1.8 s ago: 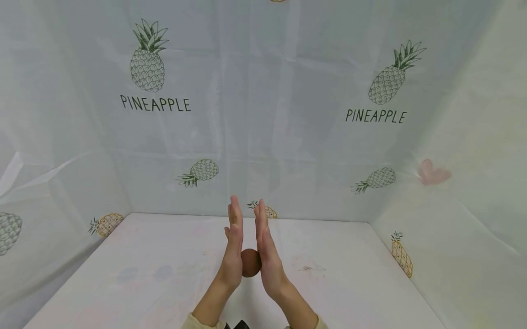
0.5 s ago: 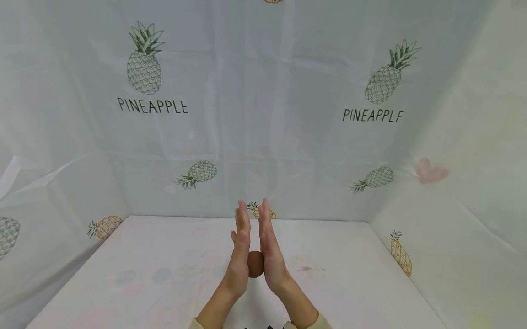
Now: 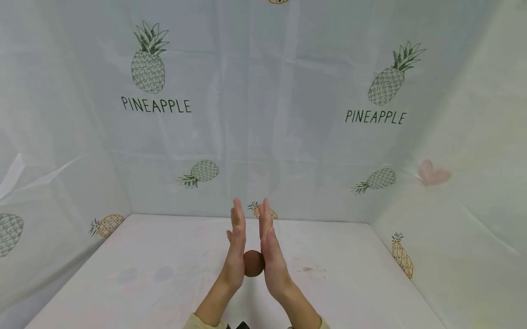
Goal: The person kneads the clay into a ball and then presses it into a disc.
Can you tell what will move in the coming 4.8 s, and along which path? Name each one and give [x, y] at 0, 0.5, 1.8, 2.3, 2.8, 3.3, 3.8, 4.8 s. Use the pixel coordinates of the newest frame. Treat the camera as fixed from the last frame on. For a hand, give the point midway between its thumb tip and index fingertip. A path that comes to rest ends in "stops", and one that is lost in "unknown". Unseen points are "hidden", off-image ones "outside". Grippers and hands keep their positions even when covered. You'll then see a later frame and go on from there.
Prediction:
brown clay lump: [254, 263] [267, 264] [251, 262] [264, 262] [269, 262] [251, 263] [262, 262] [253, 264]
left hand: [237, 216] [253, 224] [234, 215] [249, 222] [254, 224] [231, 214] [245, 220] [237, 216]
right hand: [270, 215] [288, 207] [267, 215] [284, 209] [287, 207] [266, 215] [280, 210] [268, 215]

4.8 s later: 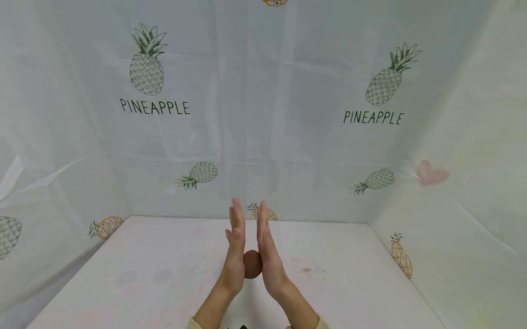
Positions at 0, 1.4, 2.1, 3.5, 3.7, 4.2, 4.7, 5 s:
brown clay lump: [252, 264] [257, 265] [262, 265] [256, 266] [260, 265] [267, 265] [258, 266] [255, 266]
left hand: [235, 217] [242, 220] [247, 222] [240, 219] [244, 221] [254, 226] [242, 220] [239, 219]
right hand: [267, 216] [271, 214] [278, 211] [270, 215] [274, 212] [285, 208] [270, 214] [269, 215]

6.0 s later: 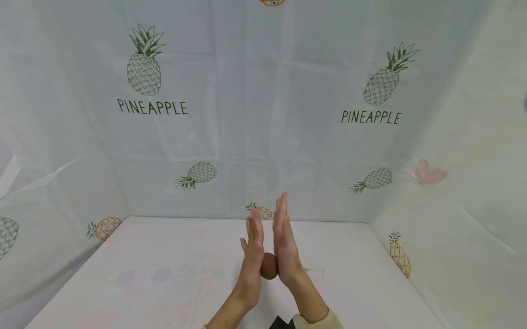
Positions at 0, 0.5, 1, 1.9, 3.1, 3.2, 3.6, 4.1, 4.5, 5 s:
brown clay lump: [269, 266] [252, 267] [264, 266] [256, 266] [268, 265] [268, 264] [251, 265] [247, 264] [262, 265] [269, 264]
left hand: [255, 228] [236, 219] [249, 225] [240, 221] [256, 229] [255, 229] [235, 218] [227, 216] [247, 224] [256, 229]
right hand: [287, 206] [267, 214] [284, 208] [269, 213] [289, 206] [287, 207] [263, 216] [263, 216] [281, 209] [289, 205]

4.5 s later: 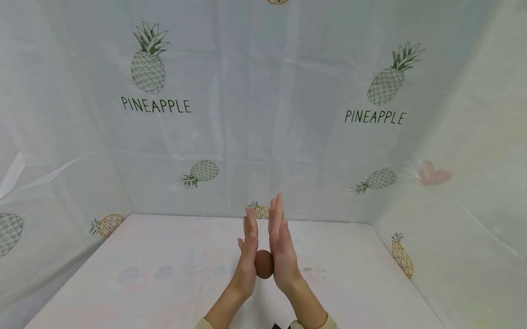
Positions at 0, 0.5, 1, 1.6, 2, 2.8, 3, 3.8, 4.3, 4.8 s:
brown clay lump: [264, 264] [271, 263] [250, 265] [257, 263] [273, 263] [247, 263] [251, 262] [269, 262] [247, 263] [254, 262]
left hand: [250, 223] [259, 228] [233, 214] [241, 220] [259, 229] [230, 215] [233, 216] [255, 226] [230, 214] [237, 218]
right hand: [284, 208] [292, 205] [262, 217] [276, 211] [294, 204] [261, 218] [266, 216] [286, 207] [260, 218] [269, 215]

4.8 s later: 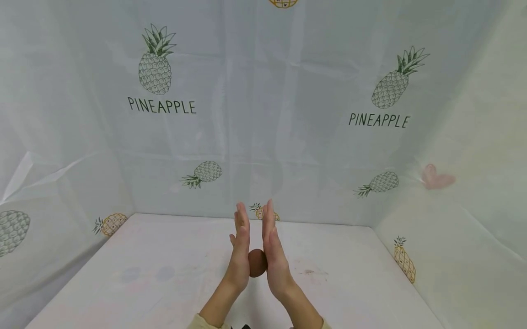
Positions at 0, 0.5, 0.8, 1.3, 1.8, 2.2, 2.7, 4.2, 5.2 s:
brown clay lump: [258, 262] [273, 263] [266, 262] [252, 262] [265, 262] [260, 262] [256, 262] [291, 258] hidden
left hand: [241, 218] [260, 227] [253, 223] [237, 216] [250, 223] [244, 220] [238, 218] [249, 228] [256, 269]
right hand: [274, 216] [293, 208] [279, 211] [266, 218] [279, 213] [272, 215] [272, 215] [291, 215] [286, 260]

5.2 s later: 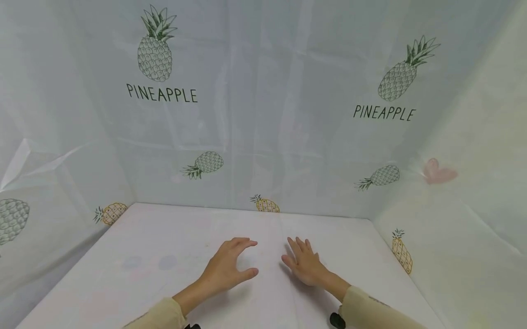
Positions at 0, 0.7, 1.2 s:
left hand: [258, 261] [247, 254] [236, 246]

